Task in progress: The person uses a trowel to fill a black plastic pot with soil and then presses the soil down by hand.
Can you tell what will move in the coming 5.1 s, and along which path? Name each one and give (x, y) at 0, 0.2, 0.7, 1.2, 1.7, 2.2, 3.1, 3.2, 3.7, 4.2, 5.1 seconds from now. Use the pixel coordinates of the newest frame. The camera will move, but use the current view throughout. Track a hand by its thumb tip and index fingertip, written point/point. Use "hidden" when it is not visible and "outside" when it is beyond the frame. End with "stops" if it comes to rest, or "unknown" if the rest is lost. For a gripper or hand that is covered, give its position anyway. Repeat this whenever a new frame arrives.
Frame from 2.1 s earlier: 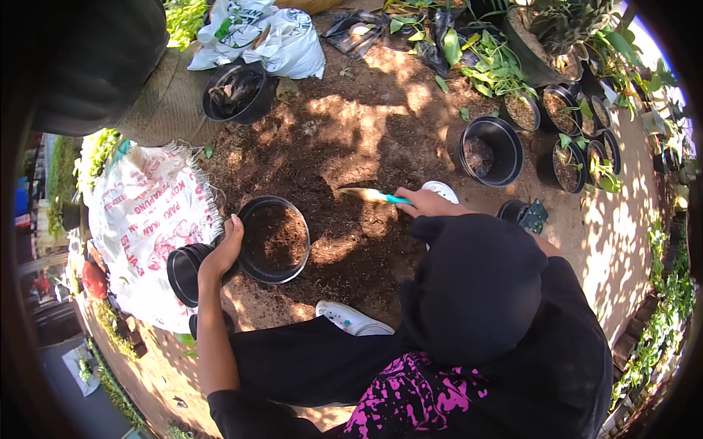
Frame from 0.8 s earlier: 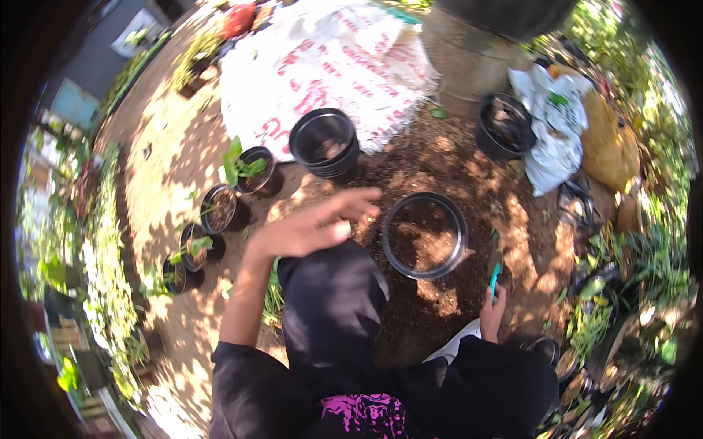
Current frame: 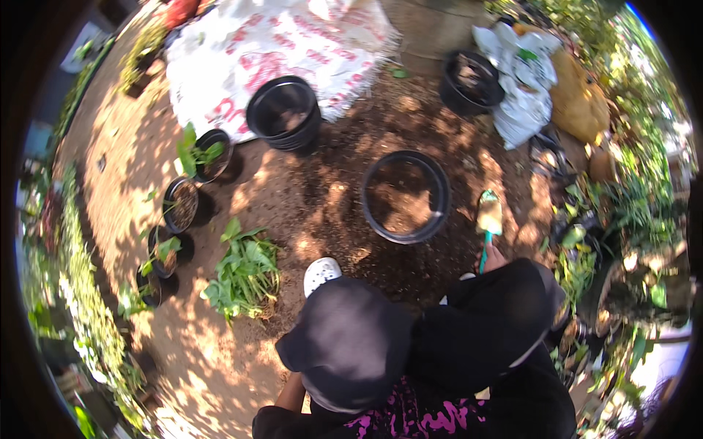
teal-handled garden trowel: (489, 225) (501, 239) (469, 233) (448, 247) (484, 217) (471, 204) (426, 207) (434, 197) (422, 204) (441, 195) (449, 187)
black plastic pot with soil: (405, 196) (405, 196) (405, 196) (405, 196) (405, 196) (405, 196) (411, 199) (413, 198) (412, 200) (420, 197) hidden
left hand: (333, 326)/(327, 304) (329, 324)/(322, 303) (326, 325)/(317, 306) (313, 288)/(299, 271) (388, 238)/(349, 177) (381, 232)/(360, 171) (378, 239)/(397, 149) (379, 239)/(396, 149) (381, 240)/(398, 150) (395, 232)/(404, 146) unknown
right hand: (487, 241)/(480, 243) (493, 253)/(485, 253) (461, 252)/(455, 255) (451, 265)/(444, 265) (485, 249)/(478, 238) (504, 230)/(502, 209) (452, 213)/(456, 201) (456, 198)/(456, 187) (456, 213)/(454, 209) (475, 194)/(471, 181) (488, 183)/(482, 169)

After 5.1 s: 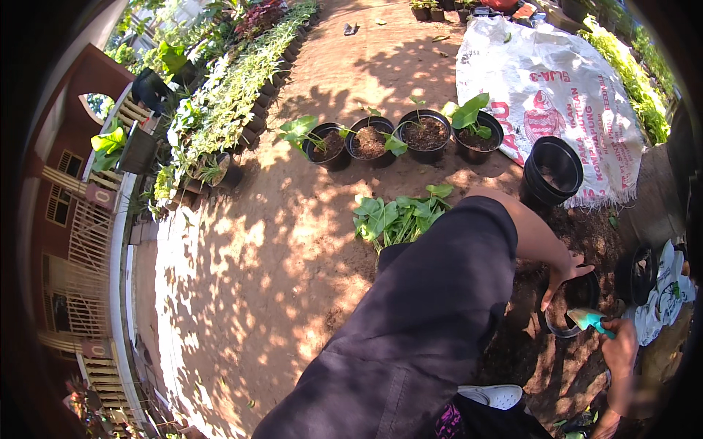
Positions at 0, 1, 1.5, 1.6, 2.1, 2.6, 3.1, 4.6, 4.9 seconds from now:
right hand: (604, 338)/(611, 326) (591, 336)/(597, 319) (595, 335)/(601, 319) (602, 333)/(608, 317) (600, 336)/(605, 320) (598, 329)/(602, 317) (593, 336)/(599, 325) (591, 342)/(595, 333) (593, 342)/(598, 332)

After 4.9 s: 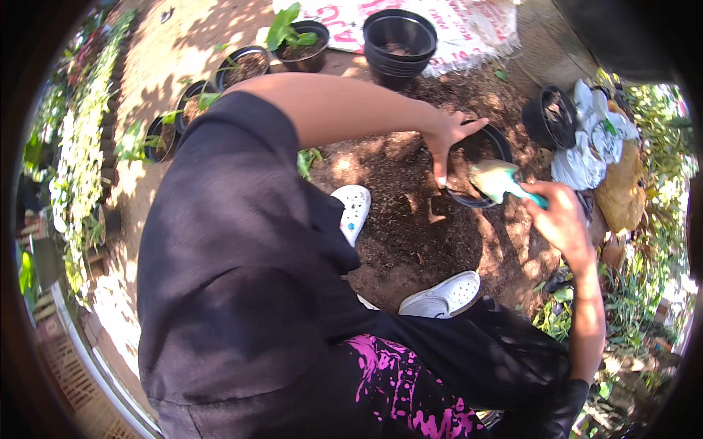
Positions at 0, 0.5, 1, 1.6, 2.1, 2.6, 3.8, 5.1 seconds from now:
teal-handled garden trowel: (503, 183) (497, 175) (500, 180) (504, 176) (493, 186) (496, 184) (500, 173) (524, 186)
left hand: (436, 186)/(480, 120) (427, 179)/(480, 118) (431, 181)/(479, 121) (430, 183)/(481, 120) (424, 178)/(473, 116) (424, 177)/(479, 118) (429, 184)/(476, 121) (423, 180)/(470, 115)
right hand: (527, 203)/(529, 189) (520, 200)/(520, 181) (522, 199)/(526, 187) (534, 193)/(534, 183) (505, 196)/(506, 185) (508, 186)/(508, 180) (519, 194)/(522, 177) (530, 198)/(533, 195)

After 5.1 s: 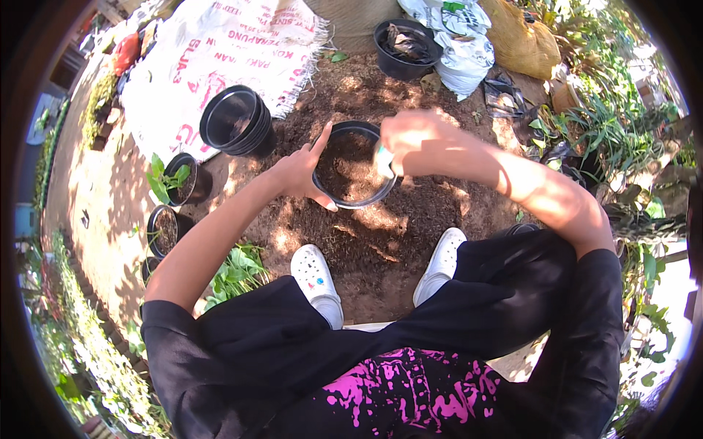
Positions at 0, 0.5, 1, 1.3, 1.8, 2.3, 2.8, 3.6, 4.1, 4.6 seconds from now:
teal-handled garden trowel: (383, 157) (370, 157) (359, 169) (360, 163) (375, 151) (373, 159) (379, 168) (378, 161) (371, 179) (366, 179)
right hand: (396, 161)/(401, 153) (388, 160)/(382, 154) (379, 176)/(378, 173) (384, 169)/(379, 172) (395, 150)/(388, 146) (386, 162)/(386, 157) (389, 175)/(385, 167) (389, 163)/(395, 161) (392, 177)/(388, 164) (382, 180)/(377, 175)

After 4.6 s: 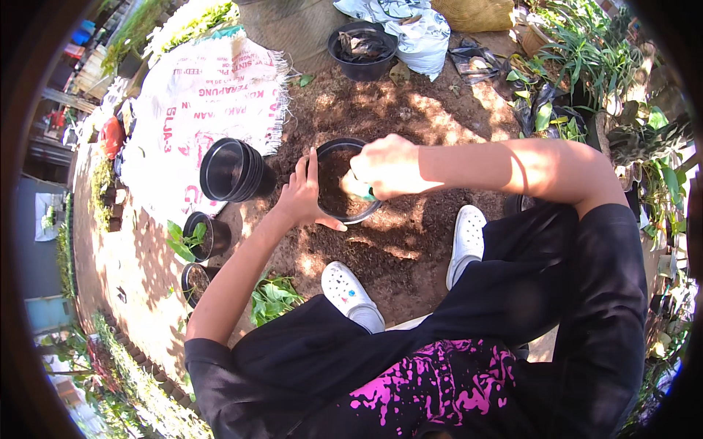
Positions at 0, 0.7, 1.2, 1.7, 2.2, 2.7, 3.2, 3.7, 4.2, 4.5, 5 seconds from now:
teal-handled garden trowel: (359, 185) (371, 174) (370, 168) (363, 169) (363, 175) (358, 169) (366, 173) (369, 175) (370, 173) (373, 173) (385, 172)
right hand: (374, 181)/(369, 178) (379, 170)/(391, 168) (385, 164)/(383, 167) (375, 169)/(371, 162) (378, 171)/(378, 165) (376, 163)/(372, 162) (390, 164)/(378, 158) (399, 167)/(384, 160) (400, 164)/(384, 158) (404, 161)/(387, 157) (420, 151)/(400, 150)

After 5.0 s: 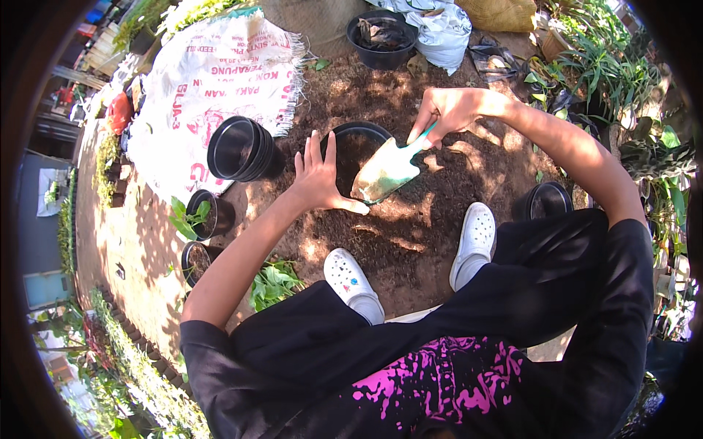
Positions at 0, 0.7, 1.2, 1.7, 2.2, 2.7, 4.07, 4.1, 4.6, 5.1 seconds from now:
teal-handled garden trowel: (398, 162) (370, 164) (388, 156) (376, 159) (378, 165) (375, 154) (377, 137) (376, 135) (379, 142) (366, 153)
black plastic pot with soil: (358, 164) (359, 165) (364, 162) (358, 167) (362, 165) (366, 164) (373, 162) (373, 163) (368, 164) (365, 168)
left hand: (359, 211)/(328, 134) (342, 213)/(319, 134) (346, 210)/(328, 130) (342, 214)/(323, 133) unknown
right hand: (434, 144)/(413, 142) (395, 157)/(384, 152) (404, 156)/(400, 151) (406, 158)/(398, 153) (392, 167)/(393, 168) (385, 155)/(385, 149) (374, 128)/(386, 136) (376, 126)/(385, 133) (391, 130)/(394, 151) (379, 149)/(391, 166)

